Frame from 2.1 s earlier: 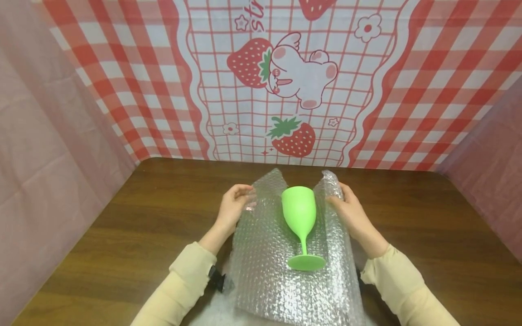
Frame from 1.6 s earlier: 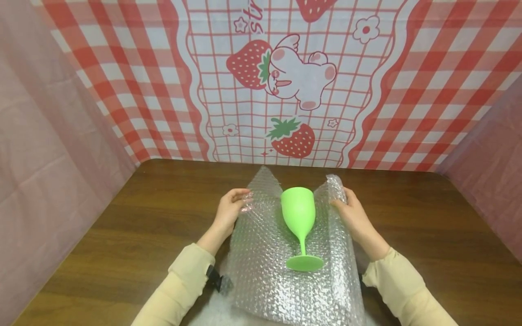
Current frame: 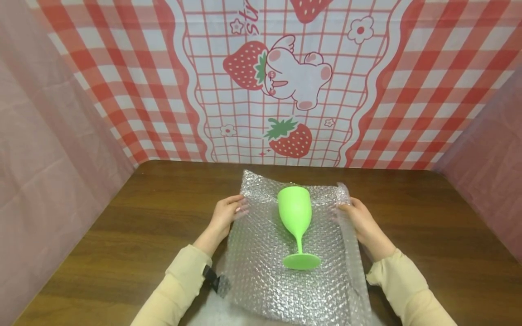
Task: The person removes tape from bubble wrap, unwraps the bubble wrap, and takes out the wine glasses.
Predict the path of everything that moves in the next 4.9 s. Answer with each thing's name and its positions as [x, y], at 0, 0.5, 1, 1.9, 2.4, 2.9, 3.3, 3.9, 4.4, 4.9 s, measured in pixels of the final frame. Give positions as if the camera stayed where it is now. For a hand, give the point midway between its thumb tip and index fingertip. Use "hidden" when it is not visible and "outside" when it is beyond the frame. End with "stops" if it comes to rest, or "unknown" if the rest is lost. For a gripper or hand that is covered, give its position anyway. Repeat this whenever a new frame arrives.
clear bubble wrap sheet: [293, 251] [294, 249] [294, 248] [298, 249] [300, 249] stops
right hand: [344, 202] [349, 203] [349, 201] [354, 202] [359, 202] [364, 205] [363, 200] [365, 187] [363, 183] [366, 176]

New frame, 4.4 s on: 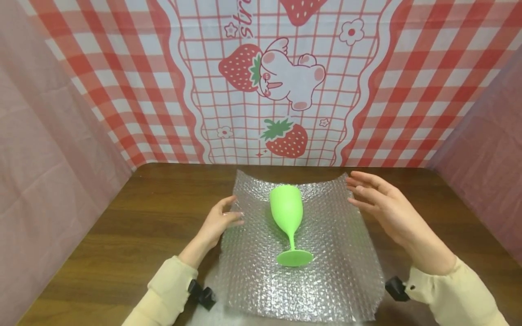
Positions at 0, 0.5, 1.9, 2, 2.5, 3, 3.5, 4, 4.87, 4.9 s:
right hand: [356, 180] [359, 173] [318, 189] [316, 191] [313, 200] [308, 208] [305, 213] [304, 212] stops

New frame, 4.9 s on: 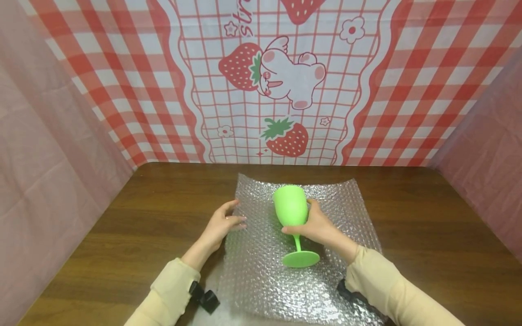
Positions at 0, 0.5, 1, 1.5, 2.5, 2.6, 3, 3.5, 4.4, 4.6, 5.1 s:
green plastic wine glass: [293, 218] [295, 219] [298, 217] [303, 213] [313, 198] [313, 198] [316, 195] [320, 194] [335, 187] [341, 184] [353, 182]
right hand: [301, 213] [304, 215] [309, 215] [315, 212] [317, 195] [317, 193] [319, 189] [330, 181] [347, 175] [353, 173] [367, 169]

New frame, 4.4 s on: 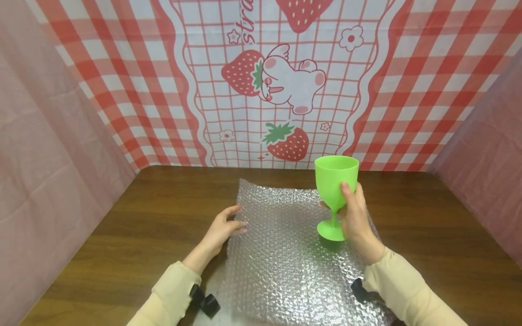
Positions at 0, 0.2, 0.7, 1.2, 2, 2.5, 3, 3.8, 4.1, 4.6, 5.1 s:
green plastic wine glass: [335, 190] [341, 188] [353, 185] [362, 181] [380, 170] [383, 173] [389, 174] [398, 178] [402, 177] [412, 175] [408, 181]
right hand: [346, 179] [353, 177] [367, 173] [375, 170] [392, 157] [392, 162] [398, 162] [407, 168] [410, 169] [420, 167] [419, 174]

